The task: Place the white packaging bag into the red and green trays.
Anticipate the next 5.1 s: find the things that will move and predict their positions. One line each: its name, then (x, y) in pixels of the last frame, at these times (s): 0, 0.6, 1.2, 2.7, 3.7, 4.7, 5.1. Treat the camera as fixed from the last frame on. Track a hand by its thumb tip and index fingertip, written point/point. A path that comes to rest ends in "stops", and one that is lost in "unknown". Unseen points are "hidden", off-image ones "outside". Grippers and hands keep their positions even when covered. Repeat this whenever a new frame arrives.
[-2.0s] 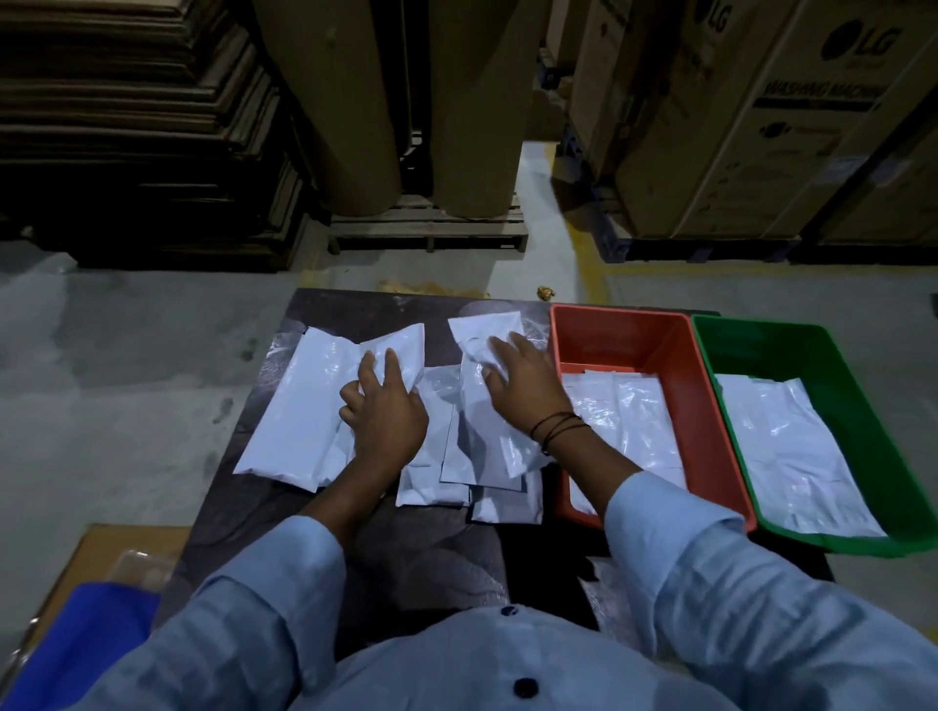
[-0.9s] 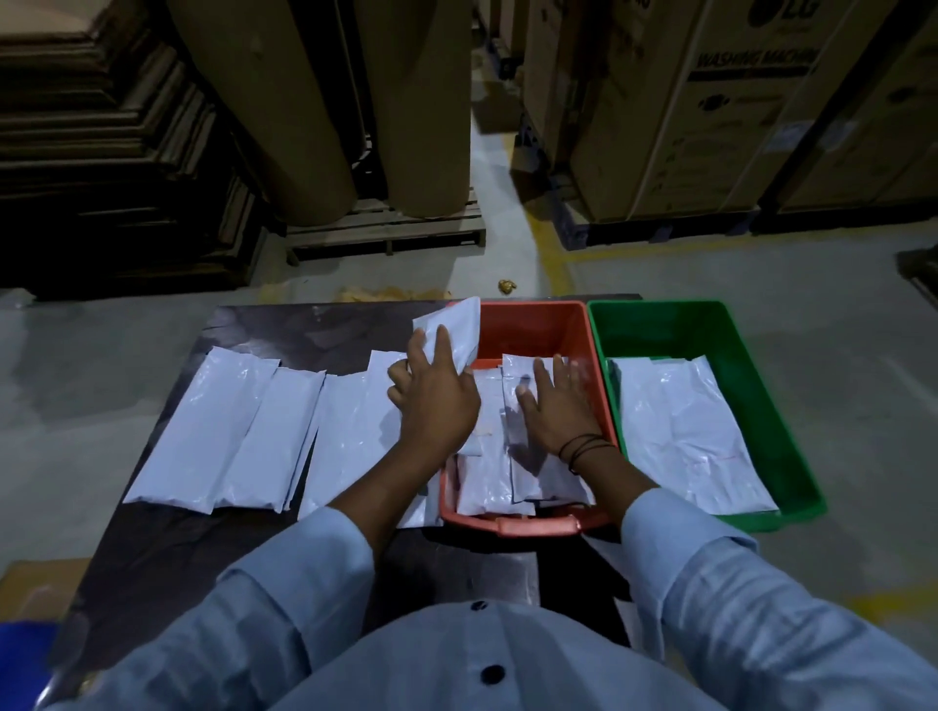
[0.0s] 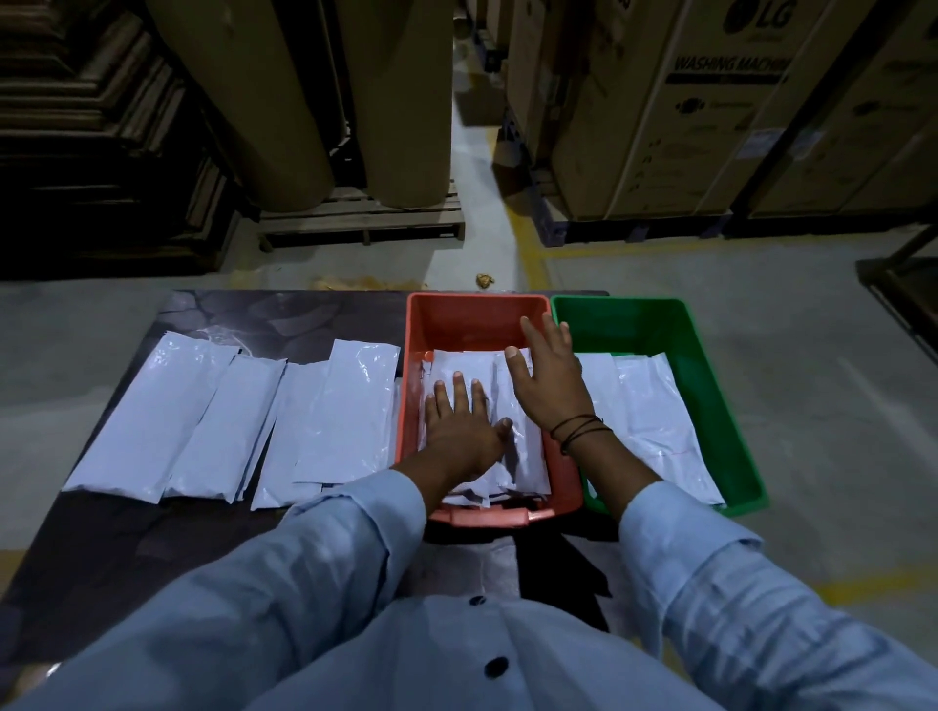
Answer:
white packaging bag: (150, 415) (150, 415) (150, 415) (152, 411) (380, 335) (553, 378) (593, 371)
white packaging bag: (352, 410) (352, 410) (352, 410) (340, 423) (492, 346) (647, 419) (652, 419)
left hand: (504, 412)/(471, 375) (316, 345)/(302, 310) (222, 400)/(207, 368) (164, 432)/(165, 384) (385, 349)/(386, 289) (571, 382)/(553, 337) (604, 374)/(591, 330)
right hand: (513, 348)/(525, 320) (389, 329)/(403, 305) (305, 384)/(328, 350) (323, 413)/(321, 375) (481, 342)/(478, 290) (622, 426)/(636, 385) (634, 412)/(646, 374)

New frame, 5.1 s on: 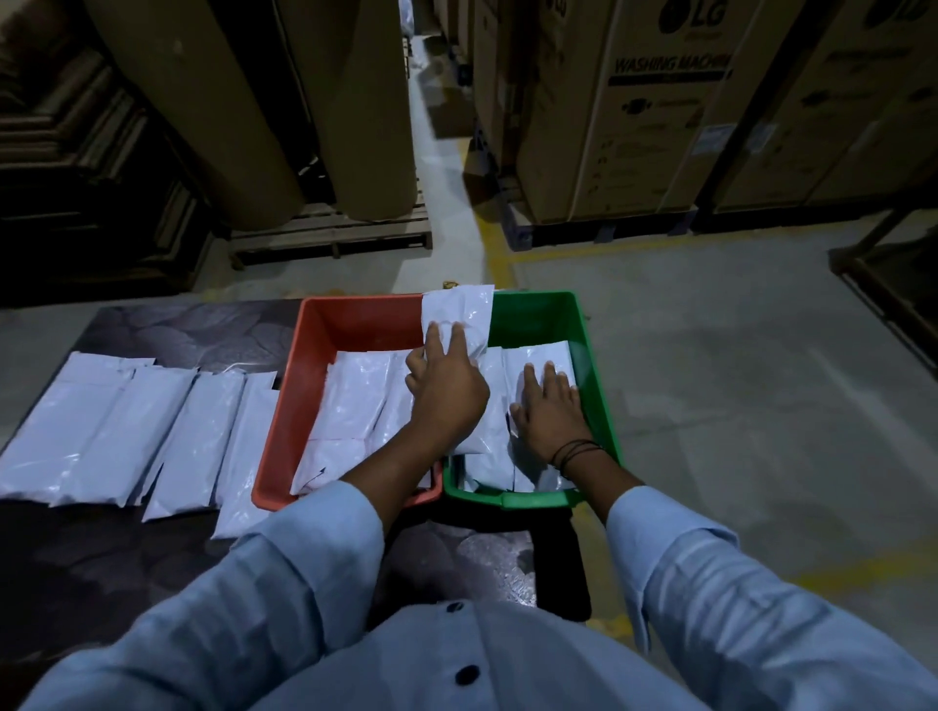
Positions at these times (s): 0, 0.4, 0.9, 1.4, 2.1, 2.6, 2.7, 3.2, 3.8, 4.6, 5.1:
white packaging bag: (457, 364) (506, 393) (494, 403) (488, 395) stops
white packaging bag: (127, 434) (127, 434) (127, 434) (127, 434) (127, 434) (127, 434) (127, 434) (131, 435) (148, 433) (112, 408) (171, 370)
white packaging bag: (246, 454) (246, 454) (246, 454) (246, 454) (246, 454) (246, 454) (240, 461) (239, 451) (210, 435) (167, 397) (256, 347)
left hand: (465, 365)/(456, 324) (525, 393)/(503, 349) (514, 401)/(486, 361) (445, 368)/(430, 339) (147, 407)/(123, 377) (95, 447)/(77, 416) (92, 443)/(74, 412) (120, 433)/(104, 400) (145, 446)/(136, 402) (111, 418)/(104, 370) (180, 378)/(169, 333)
right hand: (515, 403)/(533, 366) (548, 354)/(568, 313) (552, 375)/(562, 337) (504, 351)/(511, 313) (243, 395)/(252, 352) (215, 437)/(246, 393) (227, 441)/(254, 400) (229, 439)/(244, 399) (199, 421)/(212, 380) (160, 385)/(166, 343) (252, 334)/(260, 289)

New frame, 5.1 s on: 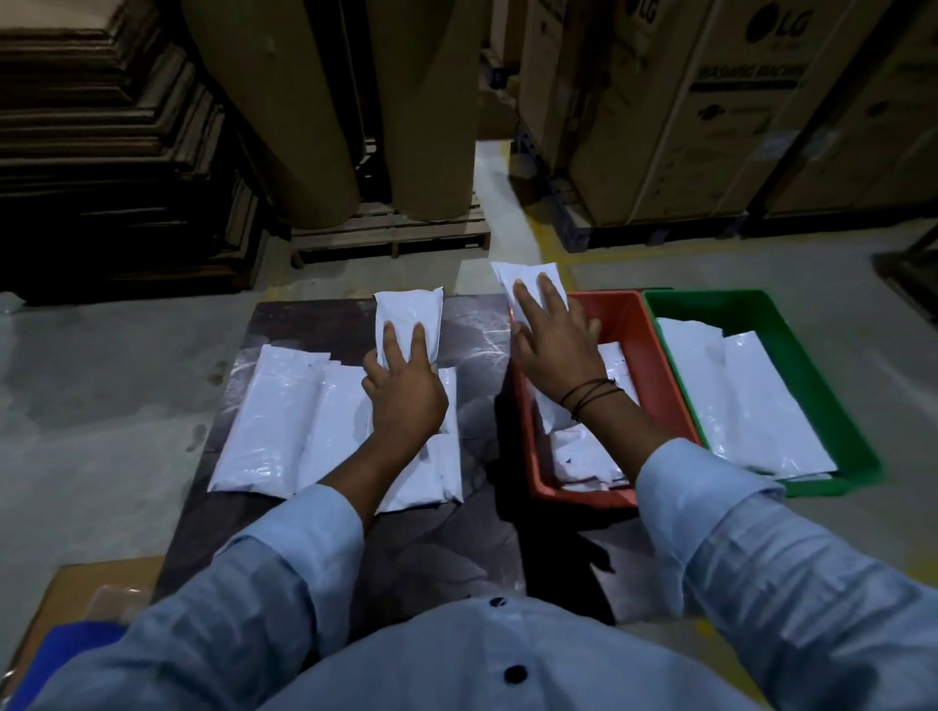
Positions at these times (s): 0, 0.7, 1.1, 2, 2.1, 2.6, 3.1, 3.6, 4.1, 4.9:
white packaging bag: (409, 364) (502, 352) (487, 363) (565, 406) (562, 407) (554, 410) (564, 405) stops
white packaging bag: (542, 340) (630, 398) (614, 409) (624, 407) stops
white packaging bag: (334, 425) (334, 425) (334, 425) (334, 425) (334, 425) (334, 425) (334, 425) (334, 425) (321, 450) (337, 475)
white packaging bag: (267, 419) (267, 419) (267, 419) (267, 419) (267, 419) (267, 419) (267, 419) (275, 417) (294, 437) (294, 437)
left hand: (434, 371)/(420, 326) (541, 361)/(514, 315) (517, 367)/(493, 325) (609, 397)/(580, 356) (606, 405)/(582, 362) (595, 401)/(572, 365) (432, 379)/(413, 359) (300, 441)/(277, 405) (340, 476)/(321, 441) (361, 471)/(321, 422)
right hand: (526, 327)/(528, 284) (590, 384)/(596, 342) (585, 403)/(593, 369) (646, 338)/(640, 317) (647, 338)/(641, 318) (617, 341)/(612, 323) (519, 342)/(517, 320) (419, 398)/(423, 367) (398, 465)/(400, 426) (415, 459)/(410, 414)

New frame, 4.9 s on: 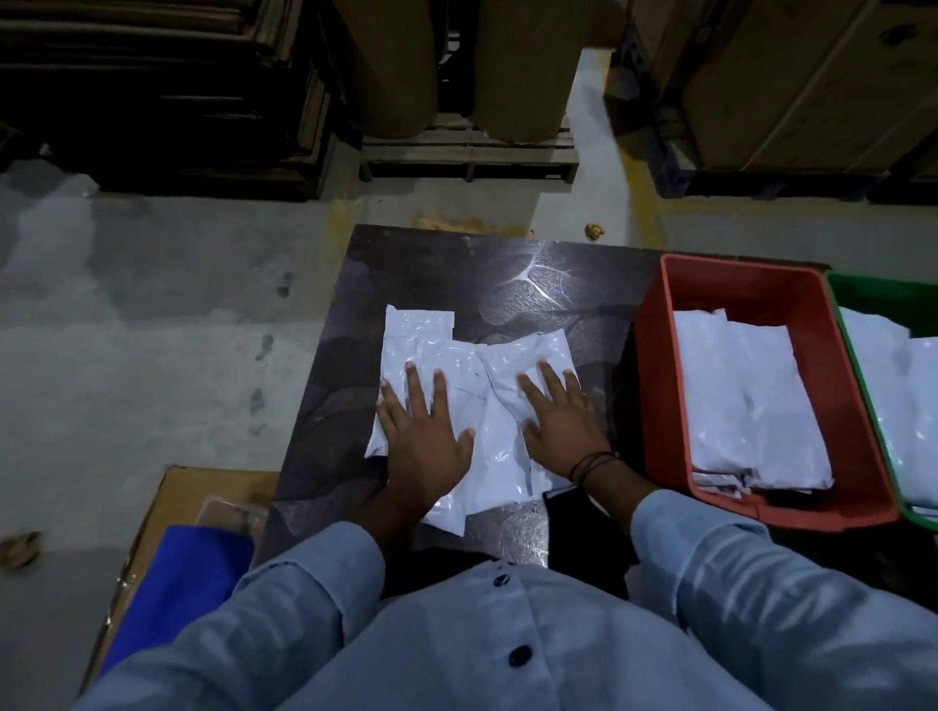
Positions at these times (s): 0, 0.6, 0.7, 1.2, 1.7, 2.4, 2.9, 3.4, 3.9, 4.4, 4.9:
white packaging bag: (444, 428) (434, 408) (433, 389) (553, 362) (735, 378) outside outside (919, 409) (895, 410) stops
white packaging bag: (539, 408) (544, 397) (547, 383) (672, 327) (861, 353) outside (928, 418) outside outside stops
left hand: (475, 431)/(435, 373) (454, 403)/(444, 354) (456, 385)/(444, 335) (582, 347)/(573, 293) (776, 365)/(766, 309) outside outside (929, 401)/outside (931, 394)/(892, 349) (914, 383)/(936, 316) (743, 369)/(740, 313)
right hand: (528, 426)/(526, 376) (542, 421)/(531, 362) (551, 401)/(539, 340) (669, 347)/(667, 286) (868, 370)/(873, 317) outside (915, 413)/(922, 372) outside outside outside (824, 366)/(814, 322)

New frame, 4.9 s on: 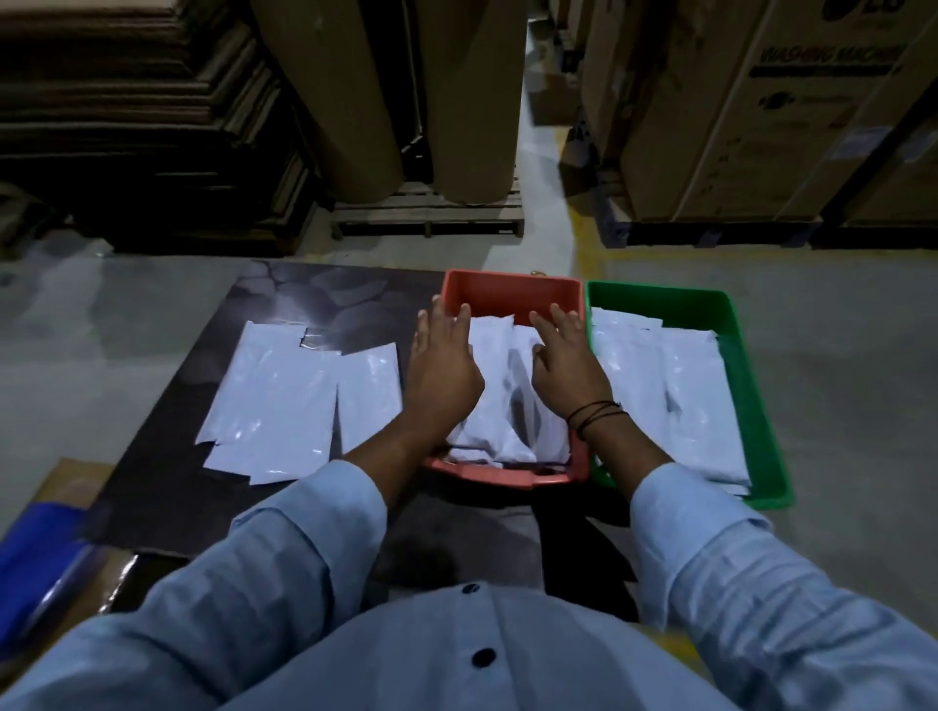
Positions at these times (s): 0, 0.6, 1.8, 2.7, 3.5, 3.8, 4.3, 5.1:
white packaging bag: (296, 415) (303, 415) (312, 395) (454, 337) (477, 375) (470, 373) (480, 373) (480, 373)
white packaging bag: (369, 399) (363, 409) (375, 385) (527, 337) (532, 372) (526, 373) (540, 372) (540, 372)
white packaging bag: (242, 437) (242, 437) (242, 437) (242, 437) (242, 437) (242, 437) (242, 437) (285, 405)
left hand: (455, 348)/(453, 302) (299, 394)/(298, 357) (292, 418)/(304, 373) (448, 356)/(455, 307) (503, 388)/(490, 346) (485, 346)/(482, 315) (290, 328)/(290, 310) (241, 415)/(243, 392)
right hand: (536, 348)/(531, 313) (349, 383)/(354, 347) (357, 400)/(357, 361) (504, 350)/(522, 315) (509, 390)/(525, 346) (505, 367)/(522, 316) (382, 337)/(391, 302) (289, 409)/(307, 403)

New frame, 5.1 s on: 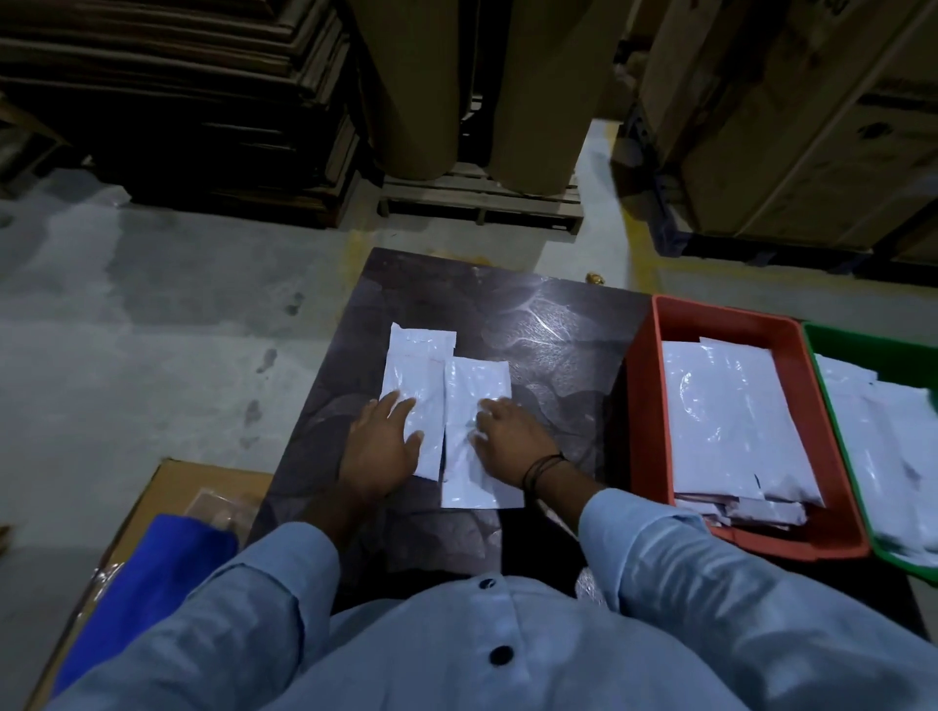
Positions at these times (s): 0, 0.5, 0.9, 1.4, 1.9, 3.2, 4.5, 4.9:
white packaging bag: (412, 400) (427, 430) (427, 429) (441, 397) (537, 353) (712, 415) stops
white packaging bag: (478, 432) (515, 431) (521, 432) (543, 414) (628, 329) (786, 437) stops
left hand: (419, 436)/(411, 407) (462, 449)/(445, 400) (443, 437)/(440, 402) (457, 405)/(451, 371) (559, 355)/(553, 315) (741, 388)/(719, 350) (750, 425)/(734, 377) (756, 428)/(738, 378)
right hand: (477, 436)/(486, 427) (502, 447)/(508, 405) (497, 434)/(510, 397) (535, 415)/(531, 391) (626, 351)/(631, 300) (778, 399)/(763, 376) (777, 437)/(770, 403) (792, 446)/(787, 405)

